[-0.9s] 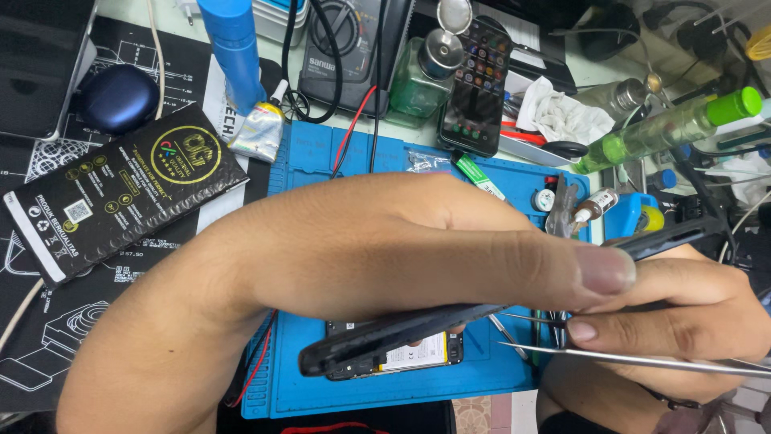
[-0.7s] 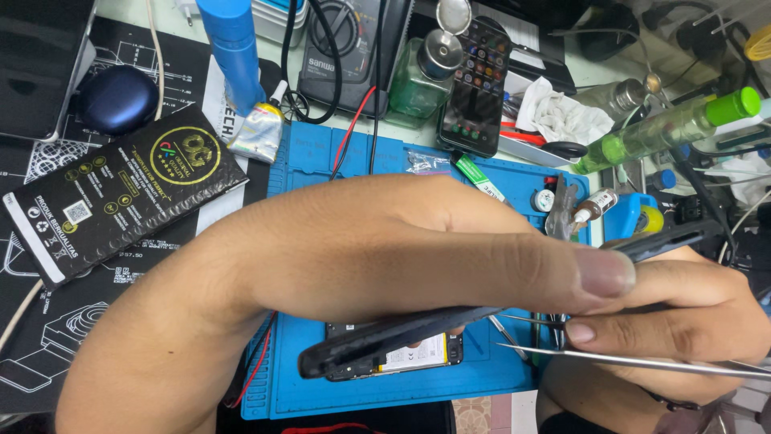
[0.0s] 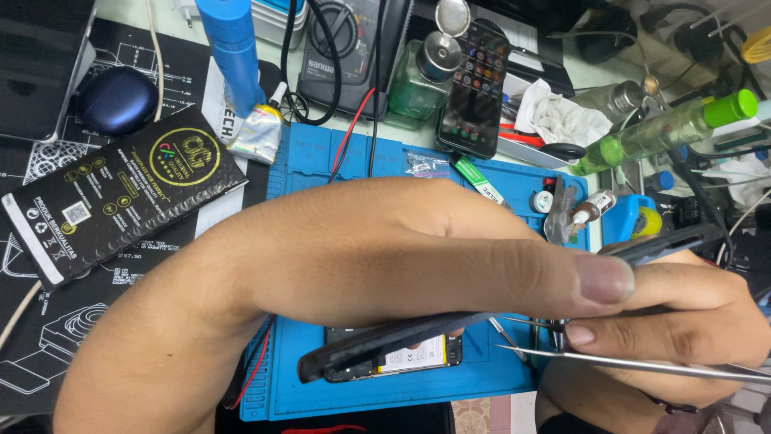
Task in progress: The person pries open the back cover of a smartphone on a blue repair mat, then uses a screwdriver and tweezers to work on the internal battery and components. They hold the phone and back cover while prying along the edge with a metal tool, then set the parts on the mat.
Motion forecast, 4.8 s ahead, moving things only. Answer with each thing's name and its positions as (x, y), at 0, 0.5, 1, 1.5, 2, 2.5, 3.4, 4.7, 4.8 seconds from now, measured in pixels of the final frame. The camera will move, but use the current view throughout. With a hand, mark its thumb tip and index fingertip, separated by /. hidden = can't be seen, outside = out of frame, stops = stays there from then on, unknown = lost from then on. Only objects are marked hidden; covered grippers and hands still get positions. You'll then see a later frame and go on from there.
black phone screen frame: (506, 304) (504, 301) (508, 308) (503, 303) (502, 299) (504, 301) (504, 303) (530, 329) (529, 332)
silver metal tweezers: (651, 365) (653, 365) (650, 365) (652, 368) (655, 366) (653, 365) (652, 368) (664, 381) (666, 384)
left hand: (613, 275)/(506, 350) (615, 260)/(510, 363) (606, 283)/(521, 361) (622, 257)/(506, 361) (628, 266)/(535, 329) (616, 272)/(530, 336) (605, 267)/(513, 338) (592, 314)/(576, 317) (576, 326)/(562, 317)
right hand: (595, 366)/(594, 338) (599, 363)/(598, 328) (602, 358)/(601, 329) (593, 352)/(599, 326) (594, 352)/(592, 327) (589, 356)/(593, 328) (590, 355)/(590, 326) (608, 328)/(623, 303) (612, 334)/(626, 307)

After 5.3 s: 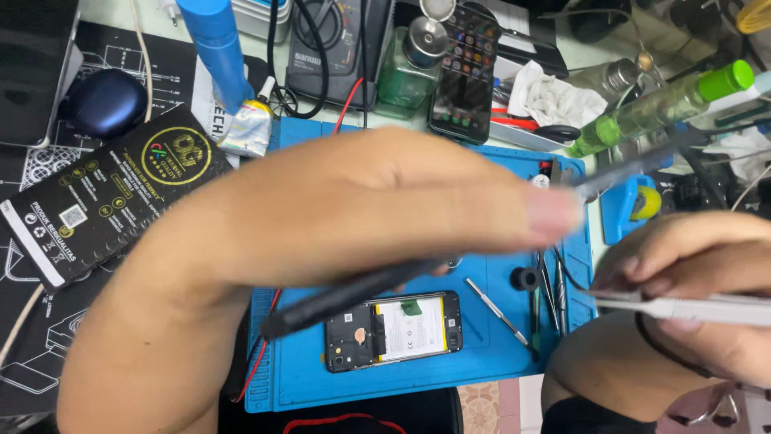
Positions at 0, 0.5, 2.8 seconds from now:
black phone screen frame: (470, 241) (279, 106) (109, 277)
silver metal tweezers: (687, 307) (436, 202) (391, 207)
left hand: (620, 237)/(624, 217) (279, 103)/(314, 120) outside/(127, 229)
right hand: (671, 312)/(666, 292) (459, 256)/(462, 235) (658, 166)/(701, 164)

